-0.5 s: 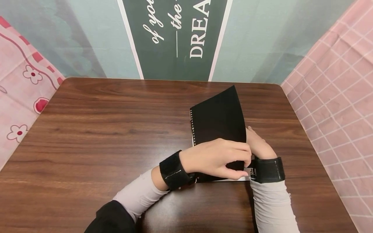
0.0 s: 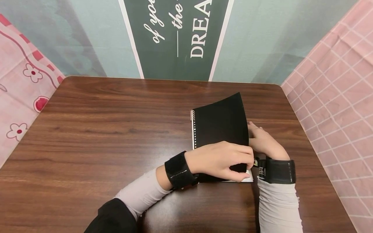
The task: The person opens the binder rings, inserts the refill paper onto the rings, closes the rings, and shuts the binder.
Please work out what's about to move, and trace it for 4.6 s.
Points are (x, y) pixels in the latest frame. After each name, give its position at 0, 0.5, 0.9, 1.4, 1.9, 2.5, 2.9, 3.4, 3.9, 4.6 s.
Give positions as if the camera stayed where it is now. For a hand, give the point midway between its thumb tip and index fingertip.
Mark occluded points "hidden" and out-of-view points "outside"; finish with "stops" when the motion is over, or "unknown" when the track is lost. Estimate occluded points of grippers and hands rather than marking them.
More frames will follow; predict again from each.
black ring binder notebook: (221, 138) (222, 140) (222, 142) (219, 143) stops
left hand: (251, 175) (254, 177) (257, 182) (255, 186) (257, 185) (259, 186) (260, 187) (221, 144) (190, 147) unknown
right hand: (246, 131) (256, 130) (262, 130) (266, 131) (270, 133) (280, 133) (287, 132) (278, 125) (238, 125) unknown

